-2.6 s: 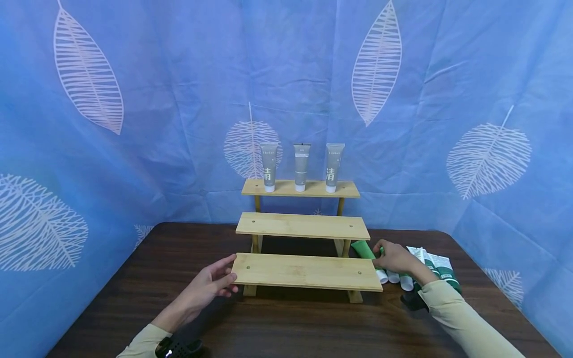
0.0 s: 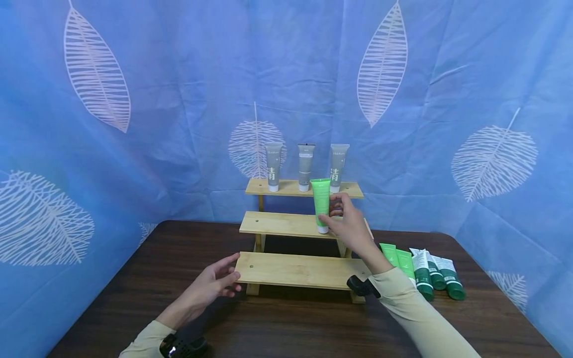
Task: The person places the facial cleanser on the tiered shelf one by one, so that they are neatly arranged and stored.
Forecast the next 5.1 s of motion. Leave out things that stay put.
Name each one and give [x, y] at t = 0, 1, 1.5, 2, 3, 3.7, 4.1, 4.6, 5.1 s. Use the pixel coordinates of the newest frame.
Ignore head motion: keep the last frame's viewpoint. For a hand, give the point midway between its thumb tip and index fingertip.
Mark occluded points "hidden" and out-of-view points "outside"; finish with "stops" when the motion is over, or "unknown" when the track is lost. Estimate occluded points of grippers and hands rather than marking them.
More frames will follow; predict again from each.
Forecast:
light green cleanser tube: [321, 205] [287, 202] [279, 200] [271, 200] stops
right hand: [330, 207] [295, 205] [286, 204] [279, 204] [298, 203] [350, 208] [383, 215] [403, 233] [405, 257]

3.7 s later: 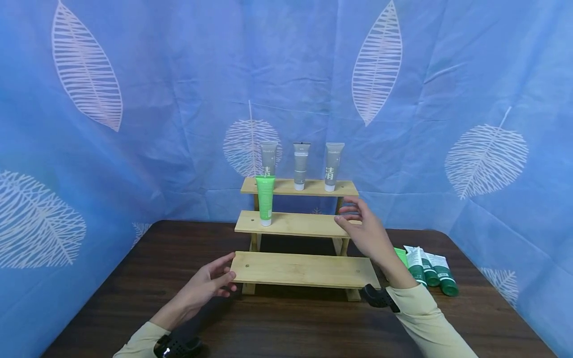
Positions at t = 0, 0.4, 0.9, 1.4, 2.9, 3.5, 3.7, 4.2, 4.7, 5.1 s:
light green cleanser tube: [386, 260] [386, 260] [386, 260] [386, 260] [379, 256] [384, 241] [387, 231] [378, 214] [355, 203] [331, 199]
right hand: [346, 207] [378, 213] [397, 231] [400, 254] [391, 262] [396, 245] [397, 236] [390, 223] [366, 217] [342, 212]

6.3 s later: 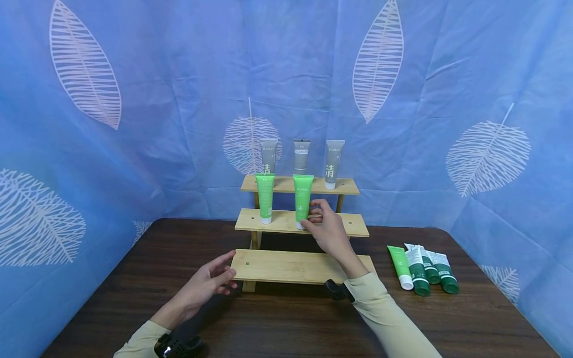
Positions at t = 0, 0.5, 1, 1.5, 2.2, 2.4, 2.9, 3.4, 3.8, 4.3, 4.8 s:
right hand: [310, 213] [307, 212] [308, 212] [325, 213] [378, 221] [392, 228] [412, 252] [413, 267] [409, 271] [396, 271] [394, 269]

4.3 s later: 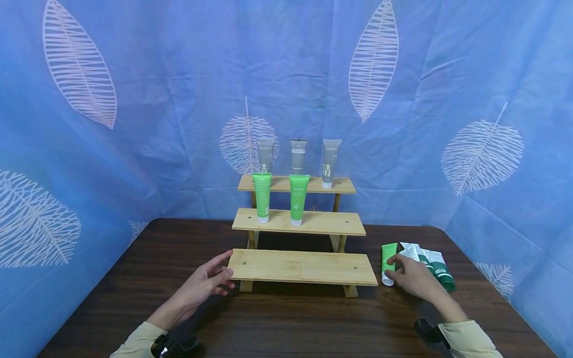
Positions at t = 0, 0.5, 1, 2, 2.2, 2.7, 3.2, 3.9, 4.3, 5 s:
light green cleanser tube: [389, 264] [387, 262] [385, 257] [373, 204] [362, 197] [342, 199] [335, 201] stops
right hand: [392, 269] [390, 267] [393, 261] [383, 216] [373, 212] [353, 211] [344, 212] [343, 212] [345, 213] [375, 218]

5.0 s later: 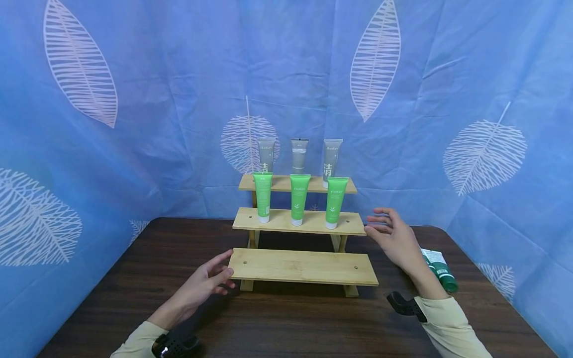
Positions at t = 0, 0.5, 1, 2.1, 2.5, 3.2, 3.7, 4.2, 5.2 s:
white and dark green tube: [442, 271] [442, 271] [442, 271] [440, 270] [440, 269] [438, 233] [419, 243] [414, 255] [423, 224]
right hand: [376, 218] [414, 221] [443, 241] [452, 268] [452, 269] [456, 237] [443, 242] [435, 256] [439, 233]

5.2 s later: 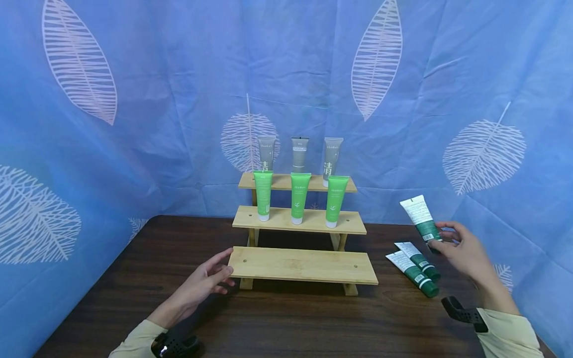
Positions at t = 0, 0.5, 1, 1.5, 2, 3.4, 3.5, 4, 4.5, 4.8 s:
white and dark green tube: [423, 223] [437, 203] [412, 198] [363, 206] [323, 218] [264, 233] [263, 234] [260, 238] stops
right hand: [439, 233] [443, 218] [421, 214] [374, 221] [333, 232] [272, 243] [271, 244] stops

